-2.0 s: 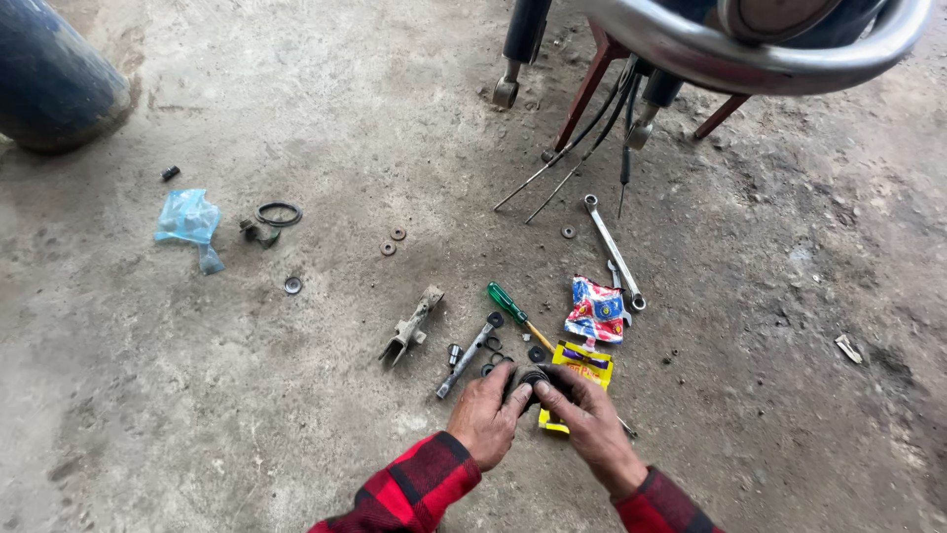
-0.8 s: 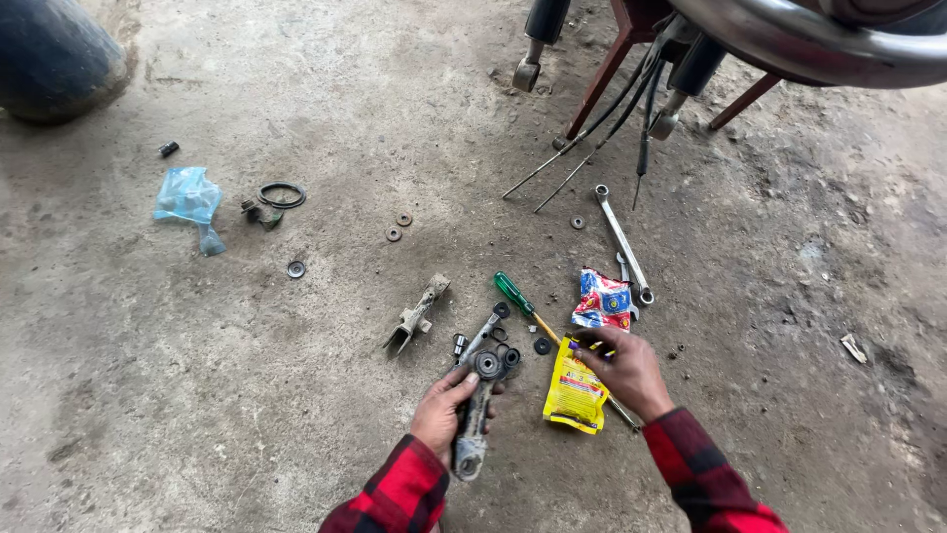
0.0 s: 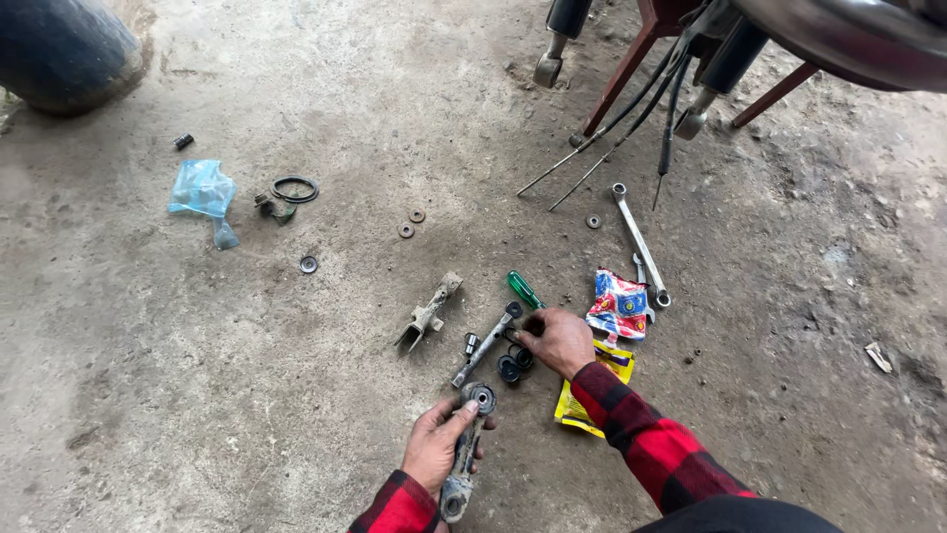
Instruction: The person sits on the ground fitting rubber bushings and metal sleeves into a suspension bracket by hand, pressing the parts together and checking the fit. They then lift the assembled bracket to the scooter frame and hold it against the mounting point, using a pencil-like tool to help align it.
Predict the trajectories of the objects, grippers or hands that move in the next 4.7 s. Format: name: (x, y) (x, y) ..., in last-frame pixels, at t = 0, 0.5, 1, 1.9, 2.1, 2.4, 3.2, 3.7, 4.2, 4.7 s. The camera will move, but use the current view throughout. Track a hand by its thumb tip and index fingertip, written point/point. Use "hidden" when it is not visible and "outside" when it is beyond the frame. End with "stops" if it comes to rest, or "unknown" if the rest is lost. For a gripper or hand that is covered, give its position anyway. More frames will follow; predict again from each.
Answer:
metal suspension link arm: (466, 449) (467, 442) (508, 422) (507, 428) (507, 432) (506, 431) (503, 426) (499, 424) stops
thin black rubber ring: (513, 335) (513, 334) (534, 372) (535, 381) (534, 383) (533, 381) (533, 382) (525, 385) (519, 387) (519, 392)
left hand: (472, 405)/(482, 401) (473, 397)/(483, 398) (516, 370)/(533, 370) (520, 374)/(532, 381) (523, 380)/(533, 387) (526, 383)/(534, 387) (526, 385)/(530, 391) (521, 385)/(525, 389) (518, 387)/(518, 387) (519, 395)/(515, 393)
right hand: (516, 333)/(526, 323) (510, 335)/(521, 326) (546, 376)/(544, 362) (545, 389)/(546, 371) (540, 388)/(539, 370) (540, 383)/(544, 370) (542, 380)/(543, 371) (537, 391)/(536, 374) (536, 400)/(523, 376) (528, 398)/(526, 379)

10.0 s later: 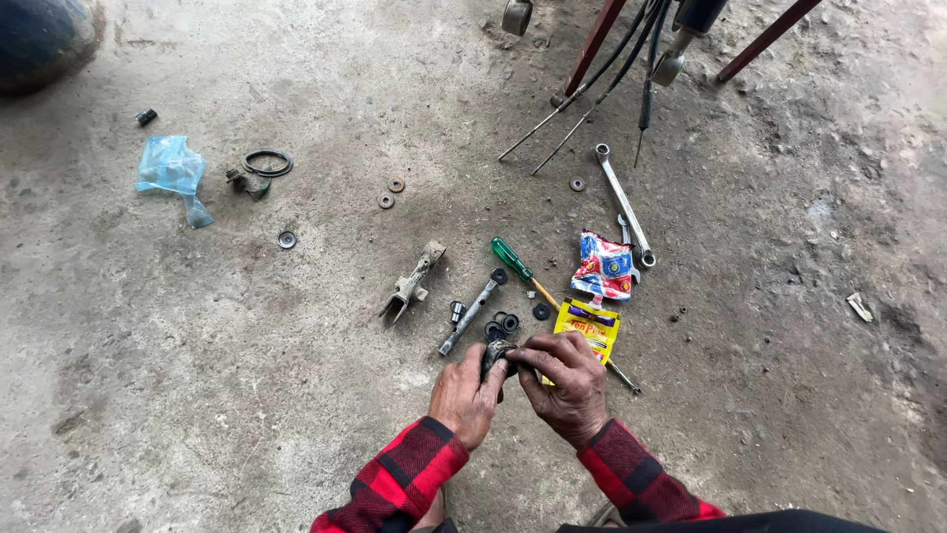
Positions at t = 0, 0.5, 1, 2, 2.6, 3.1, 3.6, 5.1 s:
left hand: (503, 362)/(492, 367) (501, 370)/(483, 363) (503, 375)/(482, 362) (506, 369)/(495, 365) (502, 381)/(480, 372) stops

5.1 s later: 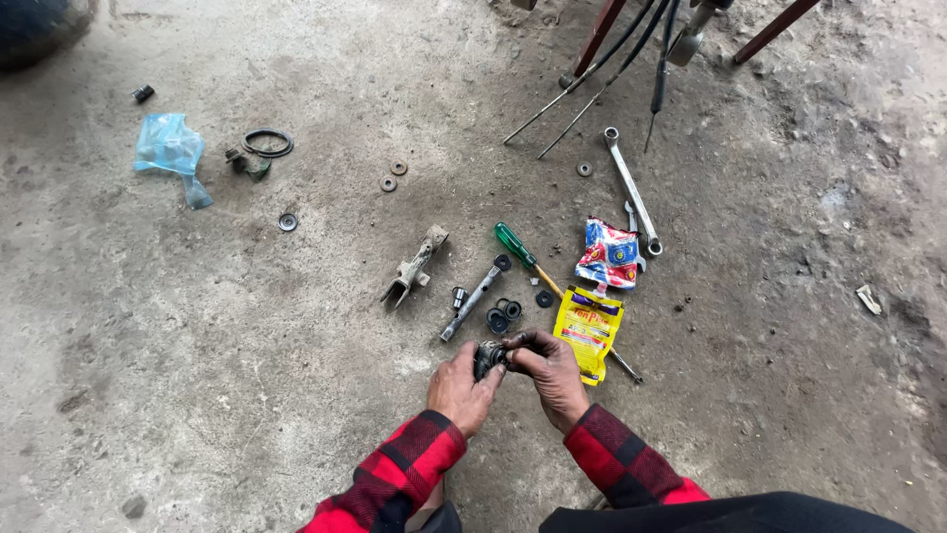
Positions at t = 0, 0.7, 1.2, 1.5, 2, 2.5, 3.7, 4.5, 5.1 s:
metal suspension link arm: (481, 385) (486, 385) (481, 386) (480, 388) (477, 389) (477, 384) (472, 382) (493, 349) (518, 247)
thin black rubber ring: (502, 352) (508, 352) (505, 350) (500, 353) (497, 356) (491, 356) (496, 346) (518, 315) (557, 184)
left hand: (500, 368)/(479, 354) (507, 370)/(490, 367) (508, 363)/(489, 362) (504, 364)/(482, 359) (502, 368)/(476, 362) (493, 369)/(471, 360) (494, 359)/(478, 363) (509, 316)/(509, 329) (548, 182)/(538, 199)
right hand: (514, 354)/(511, 348) (515, 350)/(514, 343) (517, 357)/(520, 341) (514, 364)/(510, 349) (514, 373)/(501, 359) (509, 380)/(492, 357) (505, 369)/(504, 339) (526, 332)/(528, 305) (570, 188)/(565, 173)

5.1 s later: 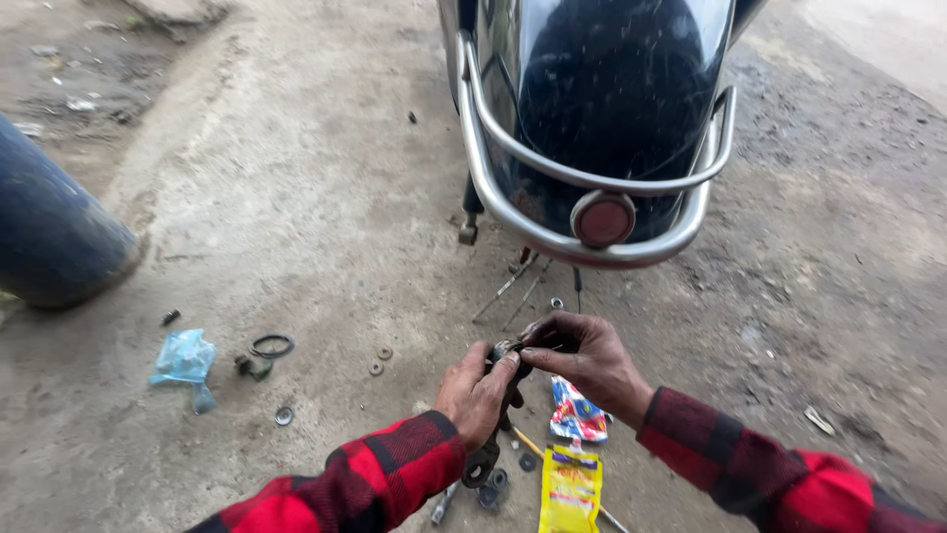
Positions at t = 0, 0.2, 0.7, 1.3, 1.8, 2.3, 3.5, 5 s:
metal suspension link arm: (494, 413) (502, 389) (522, 384) (527, 407) (524, 420) (522, 479) (522, 496) (532, 501)
thin black rubber ring: (518, 355) (525, 331) (544, 352) (549, 379) (546, 393) (540, 412) (541, 430) (549, 432)
left hand: (511, 354)/(506, 368) (515, 337)/(518, 349) (540, 360)/(541, 359) (540, 385)/(539, 391) (533, 398)/(534, 404) (520, 407)/(529, 423) (521, 428)/(529, 447) (535, 423)/(544, 440)
right hand: (529, 358)/(523, 345) (538, 335)/(529, 321) (562, 362)/(547, 340) (564, 398)/(551, 359) (563, 411)/(563, 364) (552, 441)/(546, 416) (555, 456)/(552, 431) (572, 446)/(578, 417)

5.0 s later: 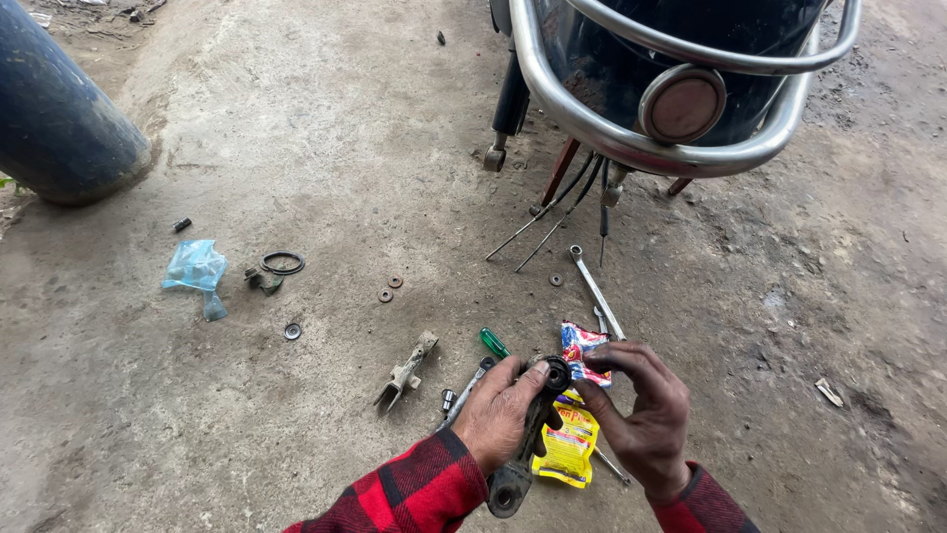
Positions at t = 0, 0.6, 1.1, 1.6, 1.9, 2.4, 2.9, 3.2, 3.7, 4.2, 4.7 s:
metal suspension link arm: (530, 435) (524, 431) (523, 411) (516, 409) (511, 408) (508, 413) (491, 427) (481, 446) (476, 456) stops
thin black rubber ring: (555, 373) (550, 372) (548, 377) (539, 379) (535, 379) (530, 380) (515, 392) (509, 406) (502, 414) stops
left hand: (541, 362)/(549, 380) (544, 372)/(535, 389) (540, 374)/(523, 388) (533, 371)/(513, 388) (529, 374)/(513, 388) (527, 377)/(516, 390) (508, 392)/(494, 406) (502, 403)/(490, 422) (504, 418)/(495, 430) (505, 419)/(497, 428) (504, 426)/(499, 431)
right hand: (577, 388)/(587, 360) (568, 386)/(570, 370) (563, 381)/(564, 371) (553, 386)/(554, 373) (542, 390)/(547, 371) (539, 396)/(544, 378) (526, 412)/(527, 392) (519, 427)/(513, 405) (516, 434)/(512, 413) (519, 431)/(513, 412) (520, 427)/(518, 404)

